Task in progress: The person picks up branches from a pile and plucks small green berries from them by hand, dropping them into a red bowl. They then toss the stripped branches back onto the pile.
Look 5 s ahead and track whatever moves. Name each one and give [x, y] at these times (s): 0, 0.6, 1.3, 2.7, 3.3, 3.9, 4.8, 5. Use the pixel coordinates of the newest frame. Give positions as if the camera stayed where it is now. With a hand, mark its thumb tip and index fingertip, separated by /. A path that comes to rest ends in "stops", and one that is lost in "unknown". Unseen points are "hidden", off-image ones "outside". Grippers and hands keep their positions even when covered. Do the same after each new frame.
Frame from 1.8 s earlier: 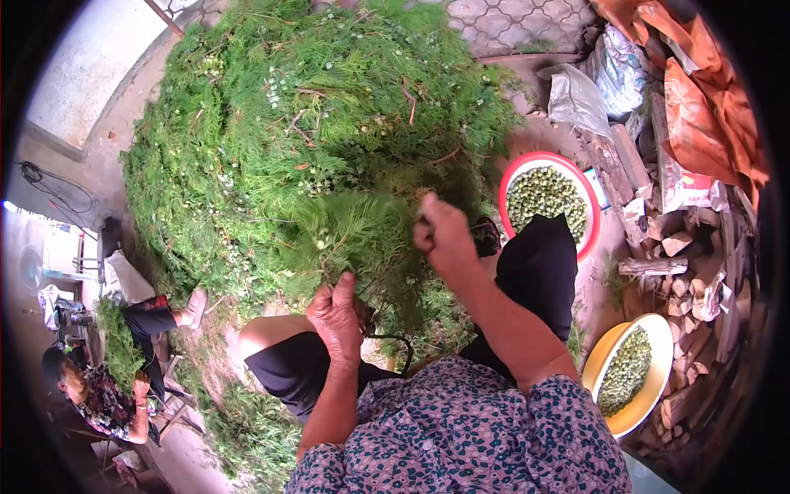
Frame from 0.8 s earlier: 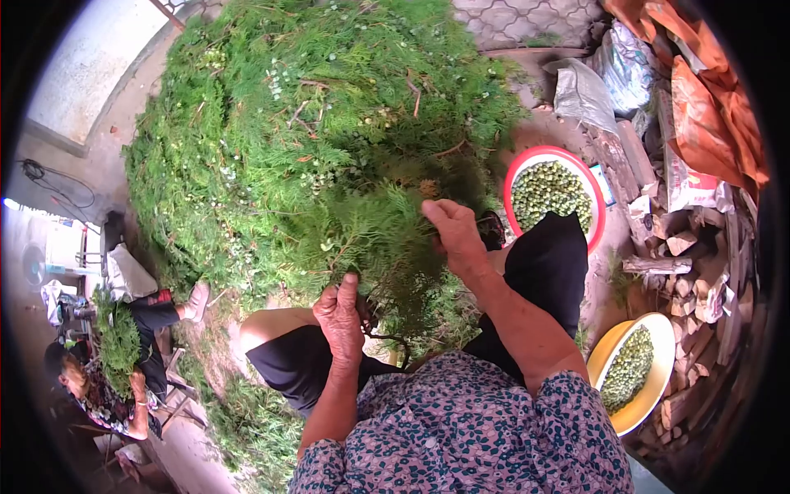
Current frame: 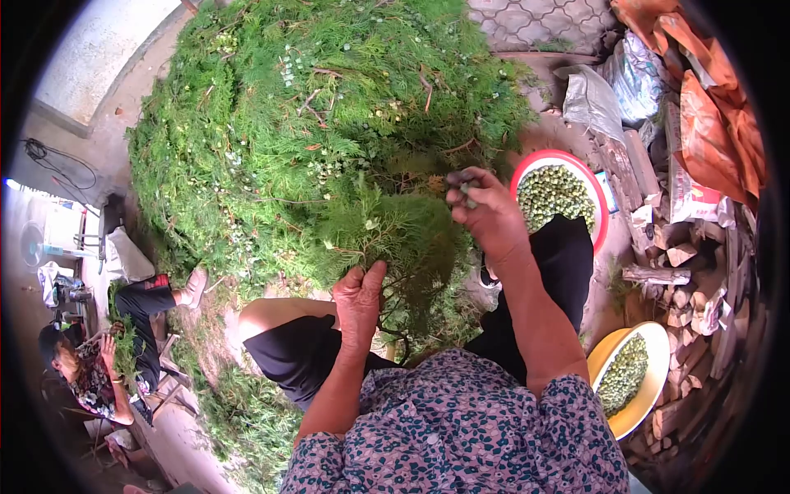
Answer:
leafy cypress branch: [386, 247] [398, 253] [401, 255] [402, 255] [404, 250] [418, 245] [422, 247] [427, 250]
left hand: [380, 265]/[369, 292] [405, 276]/[391, 300] [408, 277]/[396, 299] [405, 278]/[397, 300] [407, 277]/[398, 295] [424, 273]/[407, 291] [431, 273]/[416, 287] [444, 275]/[430, 284]
right hand: [475, 184]/[468, 174] [410, 228]/[411, 230] [423, 220]/[422, 230] [425, 225]/[420, 227] [459, 198]/[457, 204] [451, 221]/[444, 192] [490, 181]/[484, 179] [437, 220]/[440, 214]

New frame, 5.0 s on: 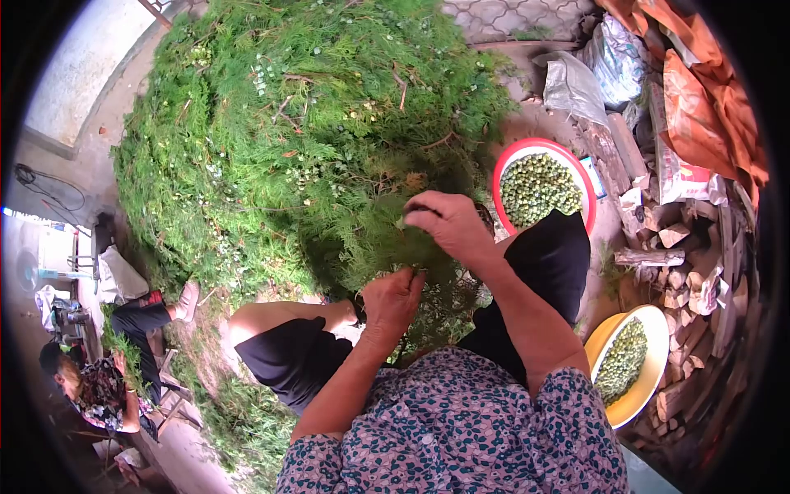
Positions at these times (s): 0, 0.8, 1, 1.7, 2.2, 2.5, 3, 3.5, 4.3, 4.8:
leafy cypress branch: [405, 249] [426, 236] [430, 239] [400, 211] [382, 211] [385, 211] [381, 220] [426, 212] [416, 209] [415, 208]
left hand: [423, 274]/[410, 284] [432, 261]/[418, 270] [426, 269]/[411, 276] [390, 242]/[391, 241] [381, 243]/[383, 244] [384, 244]/[383, 249] [396, 253]/[392, 230] [433, 296]/[437, 271] [403, 235]/[398, 217] [387, 234]/[387, 229]
right hand: [410, 219]/[413, 213] [439, 200]/[445, 208] [498, 165]/[497, 177] [596, 163]/[593, 162] [591, 156]/[585, 154] [459, 187]/[450, 187] [397, 223]/[393, 206] [443, 176]/[441, 174] [452, 176]/[442, 174] [439, 191]/[436, 191]

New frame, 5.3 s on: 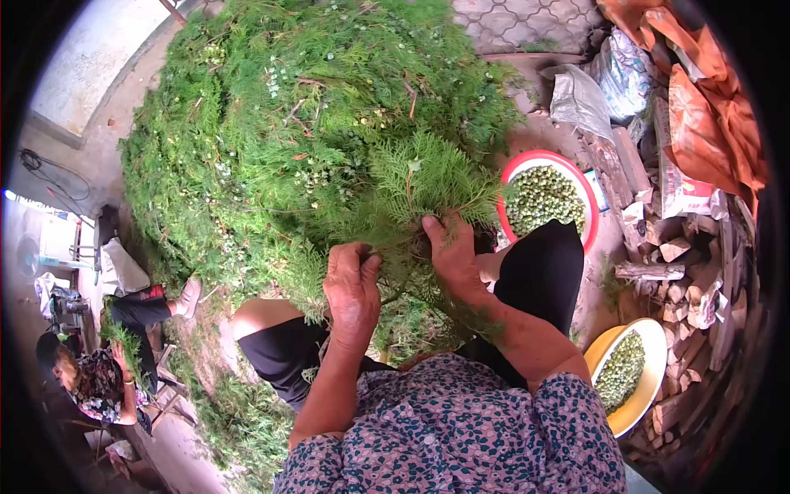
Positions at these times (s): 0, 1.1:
leafy cypress branch: [410, 226] [424, 239]
left hand: [375, 254]/[367, 246] [418, 343]/[411, 323]
right hand: [429, 216]/[427, 210] [484, 250]/[484, 229]

